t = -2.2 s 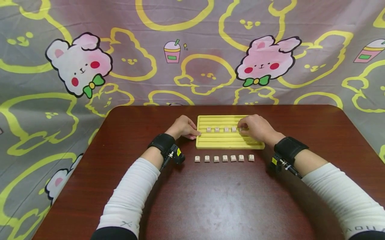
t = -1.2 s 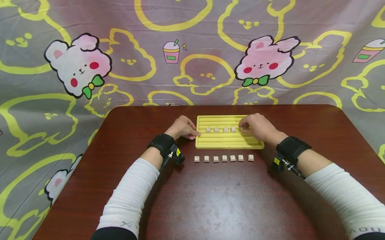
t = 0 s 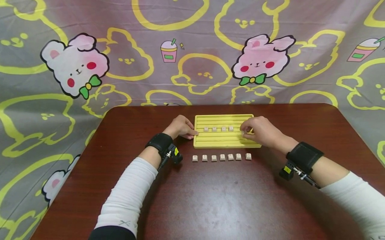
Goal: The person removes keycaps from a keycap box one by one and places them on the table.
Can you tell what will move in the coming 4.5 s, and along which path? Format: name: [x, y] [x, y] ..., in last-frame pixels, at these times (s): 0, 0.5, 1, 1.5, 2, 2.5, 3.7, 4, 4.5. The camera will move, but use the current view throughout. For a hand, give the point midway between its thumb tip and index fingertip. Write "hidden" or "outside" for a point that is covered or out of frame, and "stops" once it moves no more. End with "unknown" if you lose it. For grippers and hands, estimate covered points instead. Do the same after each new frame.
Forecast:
beige keycap: [243, 133] [249, 136] [252, 140] [256, 145] [257, 151] [257, 156] stops
right hand: [231, 134] [236, 137] [239, 141] [243, 145] [244, 151] [244, 155] stops

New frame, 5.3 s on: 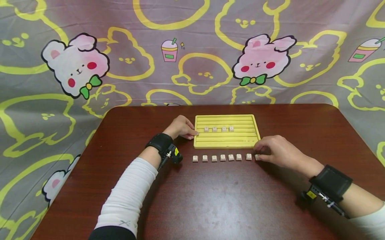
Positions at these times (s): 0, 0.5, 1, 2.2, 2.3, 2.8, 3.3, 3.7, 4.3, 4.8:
right hand: [244, 154] [238, 141] [229, 134] [219, 129] [219, 129] [219, 130] [219, 129] [219, 129] [221, 129] [224, 130]

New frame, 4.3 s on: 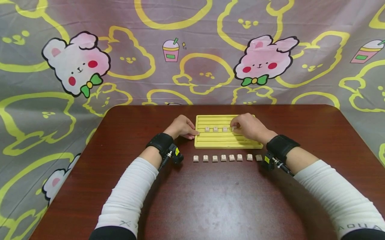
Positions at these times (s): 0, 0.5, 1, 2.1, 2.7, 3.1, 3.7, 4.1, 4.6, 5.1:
beige keycap: [233, 129] [236, 130] [239, 131] [244, 132] [248, 134] [250, 136] [254, 139] [256, 141] [261, 145] [265, 149]
right hand: [222, 130] [225, 130] [227, 131] [233, 133] [236, 135] [238, 137] [242, 139] [244, 142] [248, 145] [251, 148]

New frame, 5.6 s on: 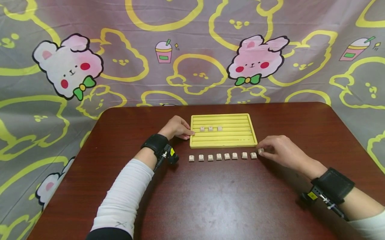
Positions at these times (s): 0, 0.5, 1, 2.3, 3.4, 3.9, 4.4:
right hand: [247, 151] [247, 152] [248, 153] [247, 154] [222, 134] [212, 129] [210, 128]

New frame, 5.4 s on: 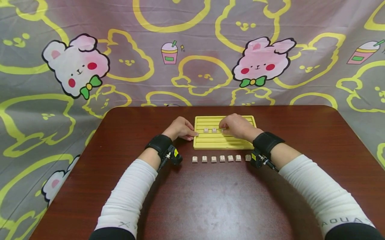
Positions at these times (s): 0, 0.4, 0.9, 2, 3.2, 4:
beige keycap: [223, 130] [223, 130] [223, 130] [225, 131] [234, 137] [246, 147]
right hand: [211, 131] [212, 131] [212, 131] [213, 131] [223, 138] [234, 148]

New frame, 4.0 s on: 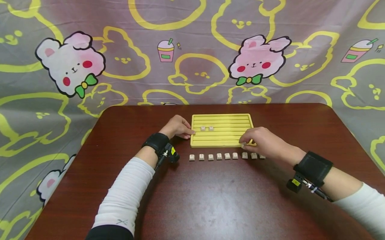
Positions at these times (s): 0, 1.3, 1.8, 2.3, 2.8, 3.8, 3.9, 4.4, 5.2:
beige keycap: [243, 145] [258, 150] [266, 151] [269, 152] [272, 154] stops
right hand: [231, 146] [245, 150] [254, 150] [256, 151] [258, 153] stops

